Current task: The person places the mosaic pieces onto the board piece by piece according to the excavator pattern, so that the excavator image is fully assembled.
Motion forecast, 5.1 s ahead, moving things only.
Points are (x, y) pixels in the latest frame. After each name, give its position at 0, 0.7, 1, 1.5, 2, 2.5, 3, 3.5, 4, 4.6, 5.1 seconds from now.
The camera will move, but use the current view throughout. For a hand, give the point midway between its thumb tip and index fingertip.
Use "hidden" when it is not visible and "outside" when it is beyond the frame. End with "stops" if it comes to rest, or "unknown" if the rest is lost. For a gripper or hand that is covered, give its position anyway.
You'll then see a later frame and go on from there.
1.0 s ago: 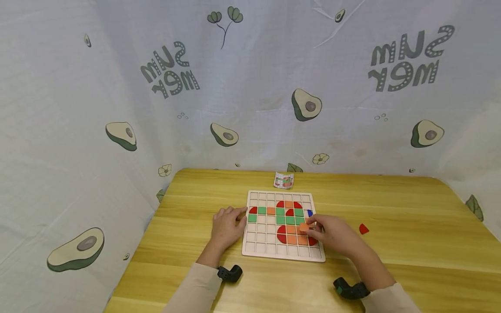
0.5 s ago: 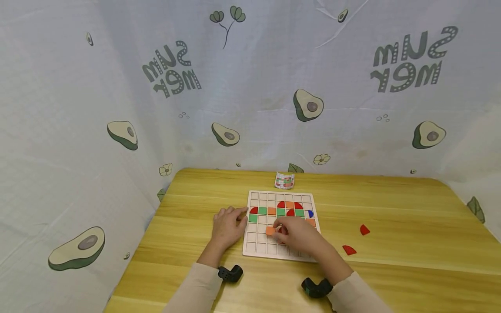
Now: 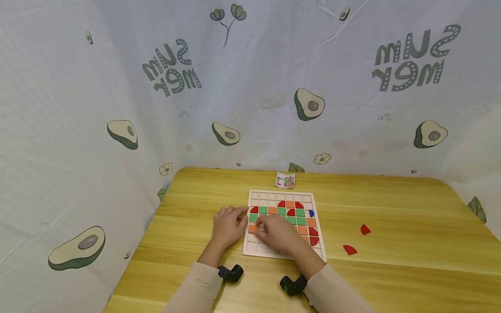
red quarter-circle mosaic piece: (366, 230) (366, 230) (366, 230) (366, 230) (366, 230) (366, 229) (361, 231) (334, 229) (293, 235) (257, 242) (253, 235)
right hand: (265, 232) (264, 229) (273, 228) (311, 227) (365, 231) (377, 233) (374, 235) (346, 234) (304, 241) (267, 247) (262, 240)

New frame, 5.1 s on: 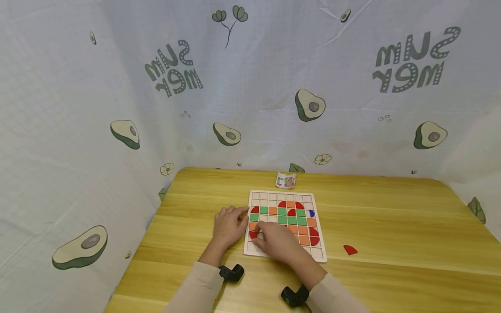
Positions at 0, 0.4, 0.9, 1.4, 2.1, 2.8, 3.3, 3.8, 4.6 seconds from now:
red quarter-circle mosaic piece: (350, 250) (350, 250) (350, 250) (350, 250) (351, 250) (342, 245) (339, 247) (339, 248) (268, 242)
right hand: (263, 240) (264, 238) (281, 241) (319, 245) (362, 249) (353, 248) (350, 251) (345, 254) (275, 247)

